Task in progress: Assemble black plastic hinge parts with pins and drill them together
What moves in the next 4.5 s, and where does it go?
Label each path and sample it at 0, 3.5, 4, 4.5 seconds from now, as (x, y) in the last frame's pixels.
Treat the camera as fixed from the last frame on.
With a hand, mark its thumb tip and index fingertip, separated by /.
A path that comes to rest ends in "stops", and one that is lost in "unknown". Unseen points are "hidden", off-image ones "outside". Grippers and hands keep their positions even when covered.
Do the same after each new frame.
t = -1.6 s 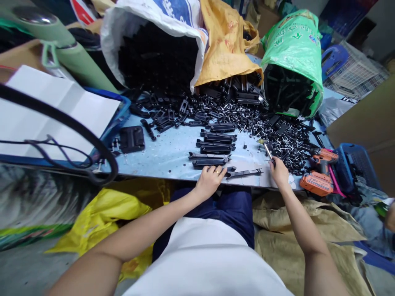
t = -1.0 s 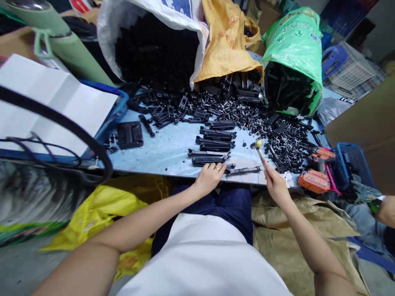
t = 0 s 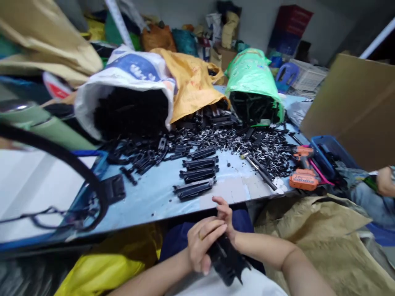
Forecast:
orange cordless drill: (304, 167) (299, 155) (208, 126) (189, 124)
left hand: (210, 272)/(228, 229) (220, 157)/(209, 150) (222, 156)/(212, 148) (223, 157)/(212, 148)
right hand: (211, 222)/(206, 208) (287, 149)/(291, 147) (207, 136)/(208, 132) (196, 140)/(200, 136)

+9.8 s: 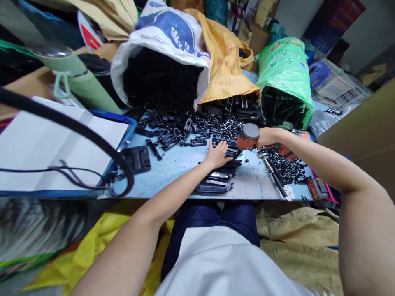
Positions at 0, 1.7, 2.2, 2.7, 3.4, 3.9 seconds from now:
orange cordless drill: (267, 141) hidden (320, 177) (309, 177) stops
bunch of assembled black hinges: (218, 169) (218, 169) (218, 169) (218, 169) (220, 166) (206, 190)
left hand: (234, 158)/(230, 147) (229, 191)/(224, 172) (228, 193)/(225, 191) (225, 194)/(224, 189) (198, 198)/(199, 196) (193, 198)/(195, 195)

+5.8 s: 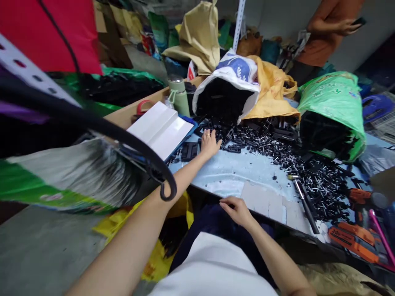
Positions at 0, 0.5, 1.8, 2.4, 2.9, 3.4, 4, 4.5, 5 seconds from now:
short black plastic link: hidden hidden (250, 186) (257, 186) (259, 185) hidden hidden hidden (237, 191)
wide black plastic hinge channel: hidden hidden (262, 193) (265, 191) (264, 190) (257, 200) (250, 195) (256, 193) (242, 190)
long black plastic hinge arm: hidden hidden hidden hidden hidden hidden hidden (335, 156) (262, 202)
left hand: (220, 141)/(214, 131) (231, 134)/(227, 131) (252, 187)/(251, 183) (257, 189)/(260, 182) (258, 185)/(262, 180) (252, 193)/(257, 193) (246, 194)/(251, 190) (254, 191)/(258, 180) (262, 193)/(262, 191)
right hand: (221, 203)/(218, 203) (267, 184)/(262, 183) (261, 188)/(259, 178) (259, 195)/(256, 180) (257, 193)/(258, 176) (295, 161)/(296, 157) (328, 164)/(339, 166) (340, 160)/(341, 154) (272, 185)/(276, 175)

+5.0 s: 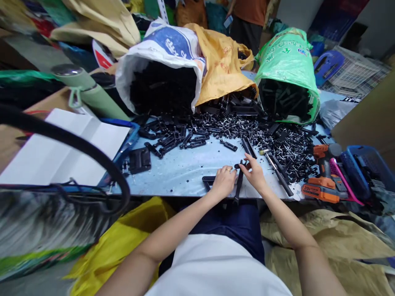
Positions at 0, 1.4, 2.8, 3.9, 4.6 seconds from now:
short black plastic link: (209, 183) hidden hidden (208, 196) (211, 196)
long black plastic hinge arm: (239, 184) (232, 193) (247, 187) (247, 187) (240, 188)
left hand: (235, 176)/(236, 174) (233, 199)/(230, 181) (254, 166)/(256, 166) (208, 182)/(210, 178) (205, 187)/(210, 182)
right hand: (242, 165)/(244, 154) (234, 195)/(240, 192) (262, 138)/(259, 134) (253, 159)/(250, 156) (239, 180)/(237, 183)

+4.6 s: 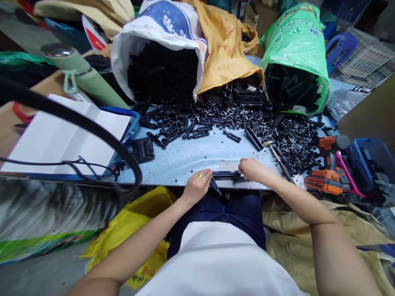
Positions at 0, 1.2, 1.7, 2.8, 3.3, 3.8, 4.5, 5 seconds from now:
short black plastic link: (215, 186) (234, 198) (247, 192) (227, 142) stops
wide black plastic hinge channel: (225, 174) (242, 200) (251, 193) (230, 145) stops
long black plastic hinge arm: (244, 179) (246, 204) (254, 193) (231, 140) stops
wide black plastic hinge channel: (254, 139) (254, 139) (254, 139) (242, 148) (234, 163) (234, 158) (229, 162) (234, 170)
short black plastic link: hidden hidden hidden (204, 128) (220, 157) (226, 161) (227, 155) (223, 167)
left hand: (209, 177)/(214, 172) (236, 184)/(229, 189) (244, 198)/(248, 173) (204, 131)/(203, 127) (219, 158)/(223, 153) (225, 164)/(228, 156) (224, 155)/(230, 146) (224, 170)/(227, 158)
right hand: (244, 171)/(241, 174) (256, 196)/(259, 194) unknown

